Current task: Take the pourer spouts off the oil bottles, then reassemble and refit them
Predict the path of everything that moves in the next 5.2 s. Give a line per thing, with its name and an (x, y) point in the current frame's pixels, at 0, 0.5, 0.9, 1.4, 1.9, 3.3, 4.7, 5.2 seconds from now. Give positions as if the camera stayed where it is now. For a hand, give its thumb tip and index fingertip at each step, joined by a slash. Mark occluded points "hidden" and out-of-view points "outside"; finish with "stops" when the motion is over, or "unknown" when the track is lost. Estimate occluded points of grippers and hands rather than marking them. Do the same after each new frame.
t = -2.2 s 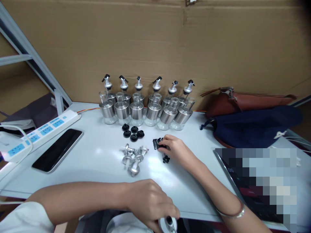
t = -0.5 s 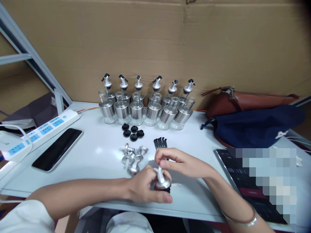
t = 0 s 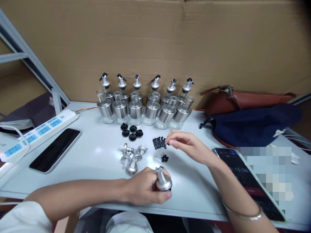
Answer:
small black spout cap: (166, 143) (170, 148) (169, 150) (167, 155) (166, 156) (164, 157) stops
left hand: (169, 195)/(156, 189) (171, 194)/(155, 187) (171, 193)/(157, 185) (170, 191)/(159, 186) (170, 191)/(160, 186) stops
right hand: (168, 142)/(168, 148) (173, 149)/(173, 153) (177, 151)/(169, 155) (172, 153)/(166, 158) (176, 156)/(163, 155) (175, 161)/(161, 158) (176, 161)/(161, 155) (174, 163)/(160, 159)

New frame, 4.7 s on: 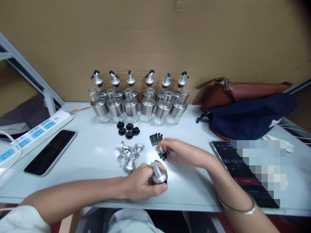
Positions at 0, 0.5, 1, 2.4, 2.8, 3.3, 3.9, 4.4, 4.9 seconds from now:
silver pourer spout: (159, 173) (159, 174) (157, 171) (163, 166) (159, 153) (163, 126) (164, 122) (164, 124) (165, 125)
black rubber stopper: (163, 182) (163, 181) (160, 178) (156, 165) (151, 153) (117, 123) (119, 127) stops
left hand: (167, 187)/(158, 182) (167, 187)/(160, 182) (166, 183)/(157, 182) (157, 161)/(143, 171) (153, 156)/(135, 160) (112, 125)/(110, 127) (115, 128)/(117, 129) stops
right hand: (173, 157)/(158, 152) (171, 159)/(157, 156) (158, 149)/(156, 156) (167, 173)/(165, 171) (159, 159)/(160, 158) (164, 127)/(165, 127) stops

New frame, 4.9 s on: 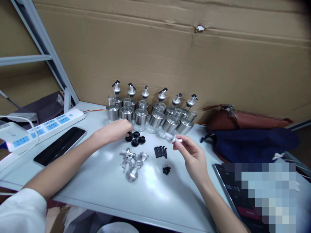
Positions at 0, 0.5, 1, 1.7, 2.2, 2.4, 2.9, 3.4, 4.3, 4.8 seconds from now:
silver pourer spout: (174, 138) (167, 141) (140, 148) hidden hidden hidden hidden hidden hidden hidden
bunch of silver pourer spouts: (133, 164) (133, 164) (133, 164) (134, 164) (131, 161) (131, 162) (129, 162) (122, 164) (129, 159) (120, 164)
left hand: (126, 134)/(125, 137) (126, 134)/(125, 137) (125, 135)/(124, 138) (126, 156)/(133, 147) (122, 158)/(130, 152) (119, 165)/(131, 149) (119, 170)/(131, 149) unknown
right hand: (175, 142)/(174, 139) (168, 145)/(171, 145) (145, 152)/(144, 153) (124, 191)/(136, 149) (125, 178)/(133, 152) (124, 178)/(134, 148) (126, 173)/(132, 150) (115, 183)/(127, 149) (76, 193)/(87, 163) (113, 196)/(118, 155)

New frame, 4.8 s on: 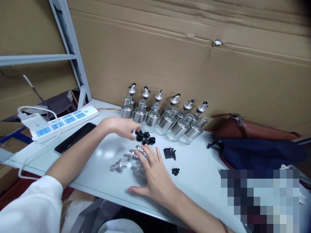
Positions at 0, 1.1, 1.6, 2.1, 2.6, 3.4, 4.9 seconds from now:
bunch of silver pourer spouts: (131, 161) (131, 159) (137, 155) stops
glass oil bottle with steel sleeve: (195, 118) (195, 118) (195, 118) (203, 120) (207, 139) (195, 136) (217, 202)
silver pourer spout with black stopper: (202, 107) (202, 107) (202, 107) (211, 109) (226, 120) (211, 121) (246, 194)
black spout lever: (206, 104) (206, 104) (206, 104) (215, 104) (231, 113) (215, 117) (258, 189)
glass oil bottle with fitted pourer: (131, 99) (131, 99) (131, 99) (131, 99) (132, 100) (123, 113) (131, 110)
open glass oil bottle with steel sleeve: (193, 131) (193, 131) (193, 131) (193, 131) (194, 130) (197, 121) (204, 120)
open glass oil bottle with steel sleeve: (126, 112) (126, 112) (126, 112) (126, 112) (126, 112) (132, 106) (137, 101)
left hand: (133, 140)/(138, 134) (140, 140)/(141, 134) (139, 115)/(137, 113) (123, 91)/(123, 86) (134, 102)/(133, 95) (125, 108)/(122, 101) (176, 222)/(182, 178)
right hand: (127, 189)/(132, 152) (125, 163)/(130, 149) (212, 111)/(216, 104) (203, 110)/(206, 109) (219, 120)/(220, 118) (204, 122)/(204, 119) (228, 194)/(219, 171)

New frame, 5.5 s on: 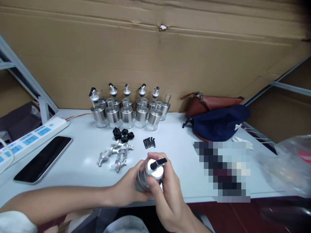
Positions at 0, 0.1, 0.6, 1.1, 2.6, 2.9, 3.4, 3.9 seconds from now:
glass oil bottle with steel sleeve: (145, 179) (144, 180) (146, 182) (150, 189) (163, 118) stops
silver pourer spout with black stopper: (155, 169) (154, 171) (159, 172) (175, 158) (186, 105) (151, 140) (138, 163) (139, 171)
black spout lever: (159, 162) (159, 164) (165, 162) (186, 147) (194, 96) (147, 131) (141, 157) (142, 160)
left hand: (157, 198)/(153, 172) (156, 201)/(151, 176) (155, 206)/(155, 175) (155, 208)/(157, 179) (151, 187)/(153, 169) (152, 186)/(148, 159) (144, 165)/(143, 172) (150, 179)/(150, 178)
right hand: (149, 176)/(147, 157) (150, 175)/(148, 158) (156, 183)/(152, 163) (181, 167)/(164, 152) (172, 111)/(181, 102) (150, 147)/(152, 145) (140, 163)/(146, 158) (141, 166)/(140, 159)

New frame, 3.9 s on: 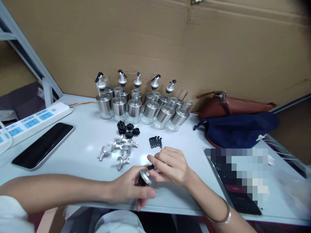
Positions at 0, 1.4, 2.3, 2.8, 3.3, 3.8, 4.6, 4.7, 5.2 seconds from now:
silver pourer spout with black stopper: (145, 177) (149, 182) (148, 180) (148, 179) (149, 176) (151, 181) (150, 178) stops
black spout lever: (152, 166) (167, 140) (163, 142) stops
small black spout cap: hidden (154, 170) (153, 168) (152, 166) (151, 164) (154, 167) (164, 155) (163, 157) (162, 157)
left hand: (158, 190)/(155, 183) (160, 199)/(153, 189) (162, 195)/(153, 186) (160, 189)/(152, 184) (155, 182)/(151, 187) (159, 190)/(157, 188) (158, 185)/(158, 184) stops
right hand: (149, 172)/(147, 162) (170, 142)/(172, 145) (166, 144)/(162, 144) (171, 142)/(166, 142) (152, 162)/(149, 165) (152, 159)/(165, 173) (169, 156)/(165, 157) (168, 158)/(163, 158) (163, 164)/(160, 159)

